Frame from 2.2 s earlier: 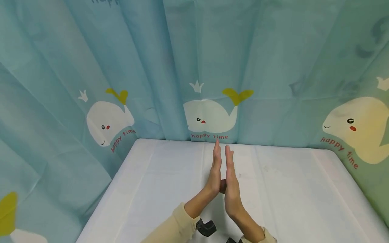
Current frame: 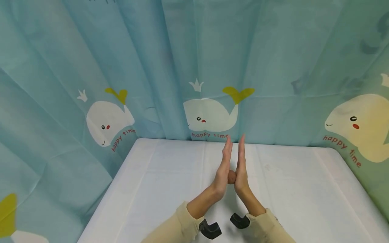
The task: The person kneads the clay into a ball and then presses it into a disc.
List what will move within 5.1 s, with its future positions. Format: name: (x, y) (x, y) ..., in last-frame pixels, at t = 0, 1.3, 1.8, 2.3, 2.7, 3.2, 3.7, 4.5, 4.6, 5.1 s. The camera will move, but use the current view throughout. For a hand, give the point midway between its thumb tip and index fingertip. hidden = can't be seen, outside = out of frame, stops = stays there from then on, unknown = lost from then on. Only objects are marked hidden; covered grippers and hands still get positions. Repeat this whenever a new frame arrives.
brown clay ball: (232, 177) (228, 178) (232, 177) (232, 178) (222, 181) (225, 180) (230, 178) stops
right hand: (242, 146) (239, 149) (241, 144) (241, 144) (230, 153) (233, 152) (239, 147) (242, 146) (245, 144) (240, 145)

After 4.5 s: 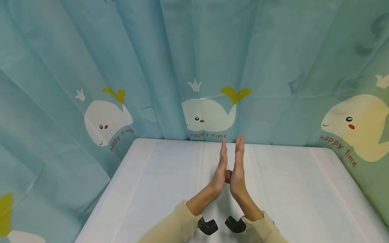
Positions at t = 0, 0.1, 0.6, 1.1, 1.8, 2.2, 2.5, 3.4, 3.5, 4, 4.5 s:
right hand: (240, 146) (243, 143) (238, 145) (235, 147) (241, 145) (236, 144) (233, 152) (236, 143) (239, 141) (236, 144) (235, 146)

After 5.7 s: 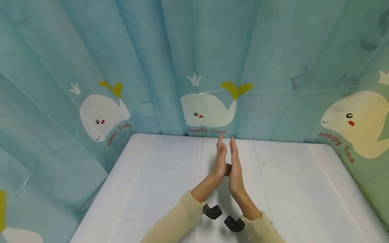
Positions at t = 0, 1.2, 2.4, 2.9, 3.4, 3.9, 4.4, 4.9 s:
brown clay ball: (228, 169) (227, 170) (229, 175) (232, 175) (235, 172) (230, 174) (228, 175) (236, 171)
left hand: (223, 139) (223, 137) (225, 142) (226, 141) (230, 143) (226, 141) (227, 138) (231, 140)
right hand: (234, 144) (233, 147) (239, 149) (241, 147) (247, 140) (238, 146) (239, 149) (245, 142)

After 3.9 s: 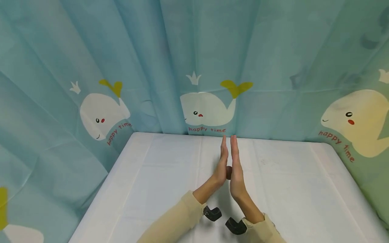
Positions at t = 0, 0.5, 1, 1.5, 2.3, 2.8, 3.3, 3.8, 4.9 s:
brown clay ball: (229, 173) (227, 173) (235, 170) (234, 172) (235, 169) (231, 165) (227, 164) (227, 163) (230, 166)
left hand: (226, 140) (226, 137) (230, 139) (231, 141) (230, 140) (225, 136) (223, 132) (222, 130) (227, 139)
right hand: (237, 145) (238, 148) (244, 141) (247, 138) (245, 138) (237, 135) (235, 141) (233, 141) (240, 136)

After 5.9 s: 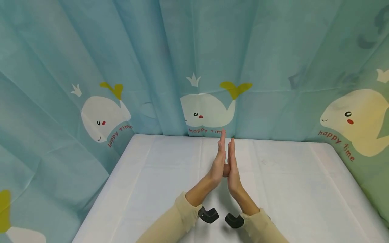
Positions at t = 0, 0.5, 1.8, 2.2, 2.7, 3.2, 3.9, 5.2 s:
left hand: (222, 135) (226, 140) (222, 145) (220, 138) (225, 141) (225, 142) (225, 142) (226, 139)
right hand: (236, 145) (244, 135) (231, 143) (235, 146) (242, 137) (241, 140) stops

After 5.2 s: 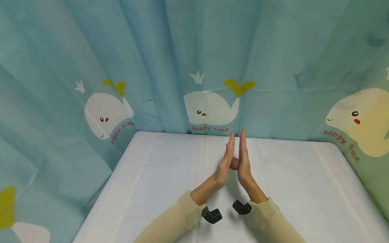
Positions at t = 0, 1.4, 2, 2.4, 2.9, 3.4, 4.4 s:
brown clay ball: (235, 163) (228, 167) (229, 168) (236, 168) (231, 171) (224, 171) (236, 169)
left hand: (229, 137) (225, 137) (226, 138) (230, 141) (227, 142) (221, 136) (230, 139)
right hand: (242, 137) (236, 146) (238, 143) (244, 137) (237, 141) (231, 147) (244, 139)

